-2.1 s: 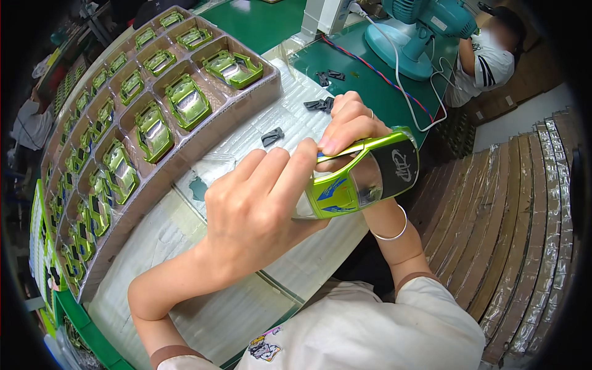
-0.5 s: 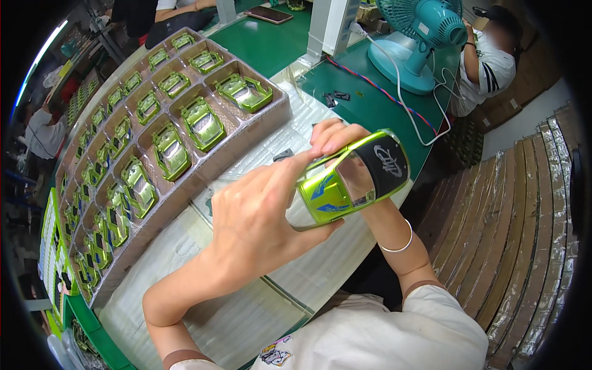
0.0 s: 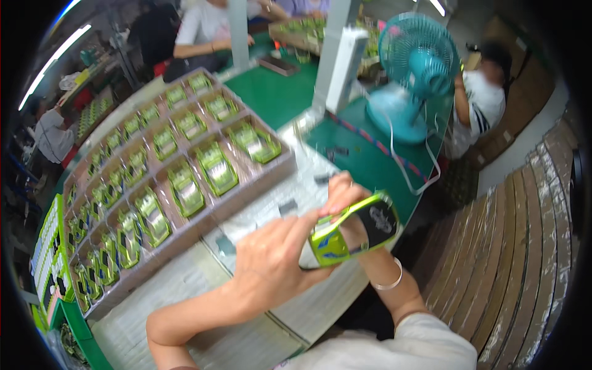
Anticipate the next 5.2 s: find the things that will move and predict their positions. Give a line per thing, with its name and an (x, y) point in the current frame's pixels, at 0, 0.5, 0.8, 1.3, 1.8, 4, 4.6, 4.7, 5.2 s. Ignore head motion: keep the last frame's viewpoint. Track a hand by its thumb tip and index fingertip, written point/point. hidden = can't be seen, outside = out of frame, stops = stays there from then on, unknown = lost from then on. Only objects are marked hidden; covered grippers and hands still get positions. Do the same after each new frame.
green toy car shell: (352, 232) (330, 174) (349, 167) (334, 154) (280, 231) (85, 170) stops
green toy car shell: hidden (71, 196) (71, 196) (71, 196) (71, 196) hidden (296, 195) (306, 200) (363, 167)
left hand: (331, 260)/(321, 214) (322, 216)/(298, 187) (322, 213)/(288, 167) (272, 161)/(259, 164) (263, 206)/(255, 175) (76, 186)/(67, 192) (249, 225)/(243, 222) (280, 239)/(273, 239) (291, 207)/(287, 193)
right hand: (329, 223)/(333, 214) (365, 212)/(328, 152) (341, 186)/(327, 156) (338, 182)/(317, 163) (275, 246)/(268, 201) (280, 253)/(271, 253) (304, 223)/(281, 187) (310, 217)/(291, 181) (348, 180)/(372, 140)

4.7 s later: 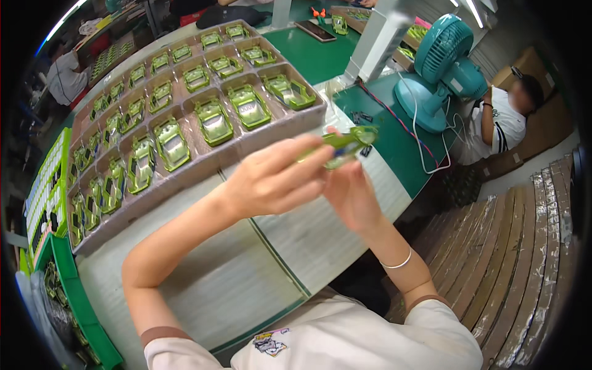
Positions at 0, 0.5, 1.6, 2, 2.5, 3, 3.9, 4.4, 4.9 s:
green toy car shell: (340, 146) (395, 131) (335, 155) (331, 156) (335, 157) (331, 159) (329, 159) (306, 141) (252, 155)
small black plastic door panel: (317, 152) (319, 149) (332, 137) (331, 139) hidden hidden (315, 143) (307, 136) (299, 127)
left hand: (312, 175)/(308, 172) (317, 158)/(315, 144) (317, 152)/(321, 144) (323, 150)/(319, 140) (320, 150)/(316, 145) (320, 153)/(313, 147) (318, 150)/(317, 139) (305, 132)/(305, 123) (294, 135)/(291, 119)
right hand: (346, 159)/(328, 128) (378, 141)/(404, 112) (324, 179)/(333, 132) (318, 179)/(330, 134) (315, 180)/(334, 134) (309, 184)/(325, 142) (309, 185)/(324, 139) (302, 188)/(315, 134) (304, 197)/(313, 155)

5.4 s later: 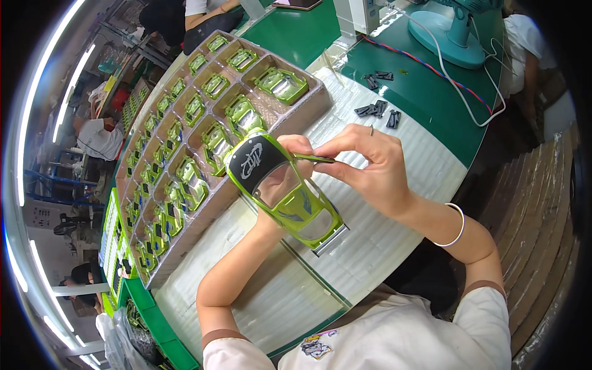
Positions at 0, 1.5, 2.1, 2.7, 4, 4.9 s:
green toy car shell: (282, 190) (309, 176) (309, 172) (291, 168) (358, 127) (331, 166)
small black plastic door panel: (314, 159) hidden hidden (277, 157) (350, 151) (329, 183)
left hand: (307, 160)/(303, 150) (310, 159)/(309, 148) (307, 157)/(301, 148) (275, 160)/(272, 145) (328, 152)/(333, 131) (308, 189)/(309, 179)
right hand: (318, 168)/(323, 154) (325, 155)/(326, 148) (320, 156)/(319, 148) (286, 202)/(281, 158) (336, 177)/(363, 86) (323, 211)/(328, 134)

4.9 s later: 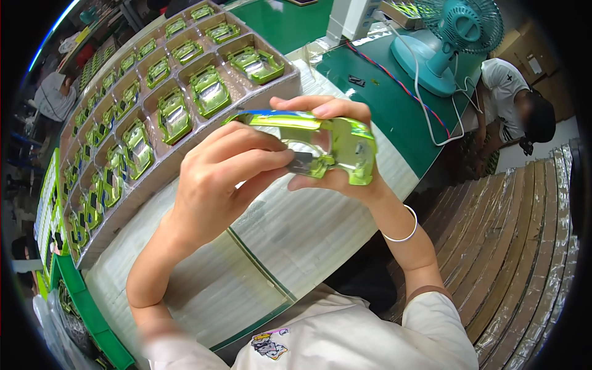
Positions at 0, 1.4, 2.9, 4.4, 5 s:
green toy car shell: (310, 143) (421, 148) (410, 151) (352, 139) (239, 135)
small black plastic door panel: (300, 163) (333, 156) stops
small black plastic door panel: hidden (326, 114) (330, 115) (330, 140) (235, 165)
left hand: (276, 167)/(283, 153) (316, 125)/(314, 108) (322, 113)/(324, 119) (306, 141)/(313, 128) (233, 177)/(236, 154)
right hand: (289, 191)/(317, 111) (421, 159)/(442, 138) (395, 168)/(431, 137) (337, 175)/(374, 122) (237, 175)/(251, 102)

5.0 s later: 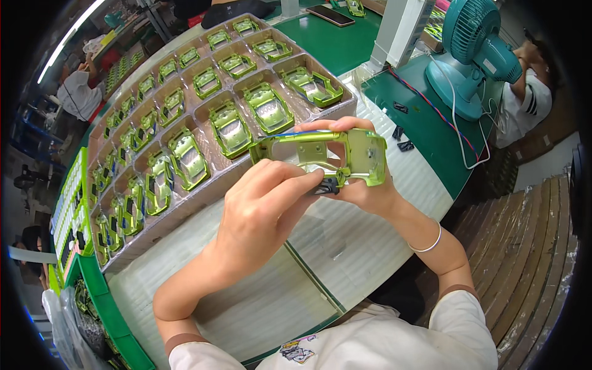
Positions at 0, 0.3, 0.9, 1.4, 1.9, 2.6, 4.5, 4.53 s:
green toy car shell: (319, 157) (318, 168) (314, 179) (317, 188) (287, 211) (367, 220) (300, 176) (298, 173)
small black plastic door panel: (325, 187) (306, 150) (266, 141) (308, 165) (320, 173) (338, 185) hidden hidden
left hand: (308, 196)/(318, 176) (272, 166)/(295, 134) (262, 151)/(263, 133) (297, 177)/(298, 160) (290, 185)/(302, 151) (319, 205)/(329, 170) (325, 185)/(334, 166) (321, 181)/(334, 164)
right hand: (312, 194)/(333, 127) (315, 184)/(318, 136) (313, 213)/(315, 151) (308, 228)/(316, 154) (322, 187)/(318, 138) (336, 196)/(337, 180) (331, 187)/(321, 155) (332, 185)/(319, 155)

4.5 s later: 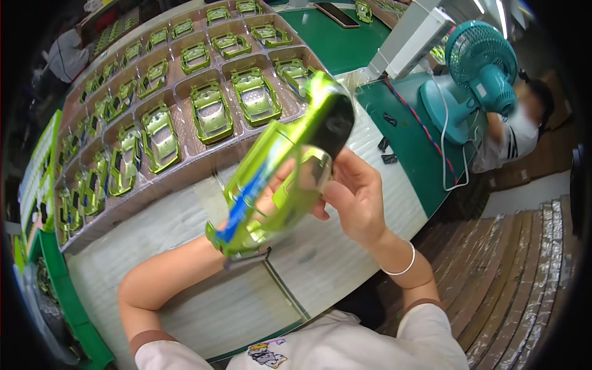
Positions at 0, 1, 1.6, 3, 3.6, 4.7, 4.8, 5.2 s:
green toy car shell: (282, 171) (265, 171) (262, 172) (281, 171) (281, 161) (289, 178) (275, 180) (297, 174)
small black plastic door panel: hidden (309, 190) (308, 192) (320, 183) (318, 168) (323, 185) (312, 187) hidden
left hand: (307, 184)/(321, 168) (317, 203)/(327, 173) (308, 204)/(320, 180) (321, 196)/(315, 201) (318, 180)/(318, 184) (332, 203)/(314, 206) (319, 206)/(303, 208) (339, 203)/(337, 193)
right hand: (317, 190)/(308, 156) (319, 194)/(284, 175) (311, 211)/(289, 174) (317, 195)/(297, 175) (313, 176)/(293, 174) (318, 211)/(294, 183) (308, 211)/(290, 188) (318, 211)/(299, 182)

